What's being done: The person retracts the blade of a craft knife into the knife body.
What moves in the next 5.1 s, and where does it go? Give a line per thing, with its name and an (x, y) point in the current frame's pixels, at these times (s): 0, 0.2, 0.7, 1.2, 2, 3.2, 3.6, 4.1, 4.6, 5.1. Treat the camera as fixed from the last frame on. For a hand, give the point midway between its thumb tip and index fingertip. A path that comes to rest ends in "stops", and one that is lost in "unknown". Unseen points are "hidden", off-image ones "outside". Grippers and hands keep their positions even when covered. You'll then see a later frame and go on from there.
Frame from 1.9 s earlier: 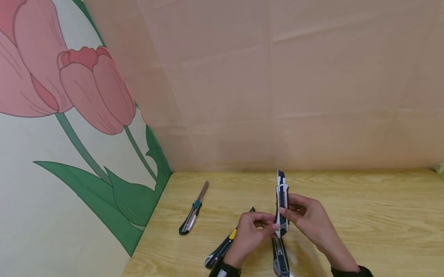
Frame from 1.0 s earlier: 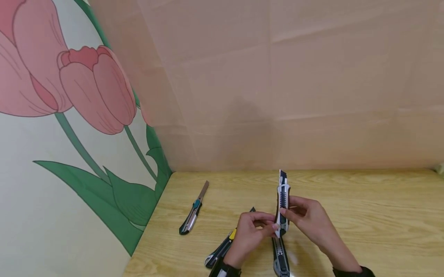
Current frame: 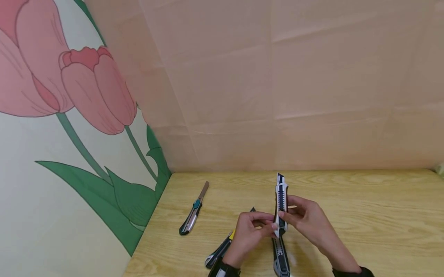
silver and black craft knife: (281, 207) (281, 206) (280, 206) (277, 208) (286, 215) (294, 242) (293, 246) (294, 250) (293, 257) (293, 257)
left hand: (288, 222) (287, 221) (287, 221) (287, 220) (293, 230) (296, 249) (270, 234) (238, 220) (234, 236) (237, 244)
right hand: (289, 204) (288, 203) (288, 204) (287, 205) (293, 204) (304, 229) (305, 235) (303, 236) (305, 233) (303, 225)

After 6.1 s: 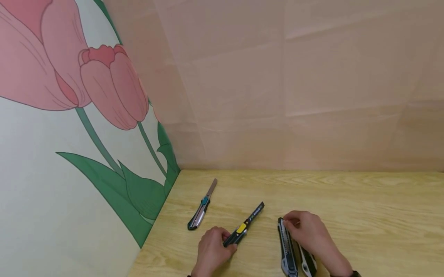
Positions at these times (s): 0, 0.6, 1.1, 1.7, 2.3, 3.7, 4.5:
black craft knife with yellow slider: (238, 234) (255, 215) (260, 214) (263, 217) (268, 218) (286, 209) (286, 209)
left hand: (246, 242) (264, 223) (270, 221) (272, 222) (275, 227) (291, 222) (293, 223)
right hand: (295, 221) (278, 214) (276, 206) (278, 204) (282, 201) (300, 191) (299, 191)

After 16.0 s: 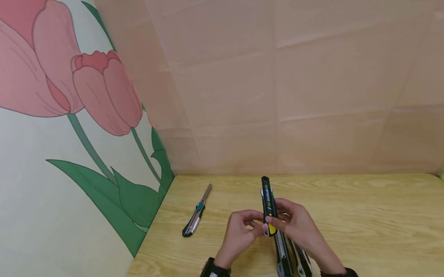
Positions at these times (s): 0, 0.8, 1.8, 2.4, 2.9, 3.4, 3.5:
black craft knife with yellow slider: (268, 206) (280, 215) (300, 220) (310, 231) (313, 239) (314, 243) (315, 243)
left hand: (279, 223) (287, 231) (285, 231) (276, 225) (266, 217) (244, 207) (239, 204)
right hand: (277, 210) (289, 210) (310, 212) (321, 222) (323, 232) stops

